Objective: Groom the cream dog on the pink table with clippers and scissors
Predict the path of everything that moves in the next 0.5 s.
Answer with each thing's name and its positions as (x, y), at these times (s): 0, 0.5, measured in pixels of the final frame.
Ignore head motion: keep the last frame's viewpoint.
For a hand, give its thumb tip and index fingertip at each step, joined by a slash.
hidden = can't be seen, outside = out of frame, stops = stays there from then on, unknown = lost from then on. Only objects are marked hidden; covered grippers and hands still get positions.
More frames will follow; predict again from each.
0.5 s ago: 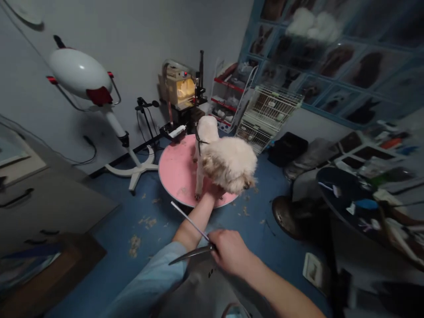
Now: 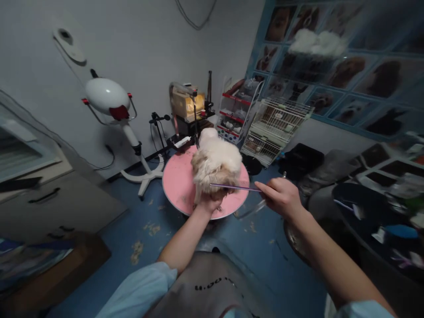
metal grooming comb: (235, 187) (250, 156)
silver grooming scissors: (255, 208) (256, 169)
left hand: (208, 174)/(221, 174) (226, 187)/(225, 186)
right hand: (260, 188)/(254, 185) (256, 161)/(251, 159)

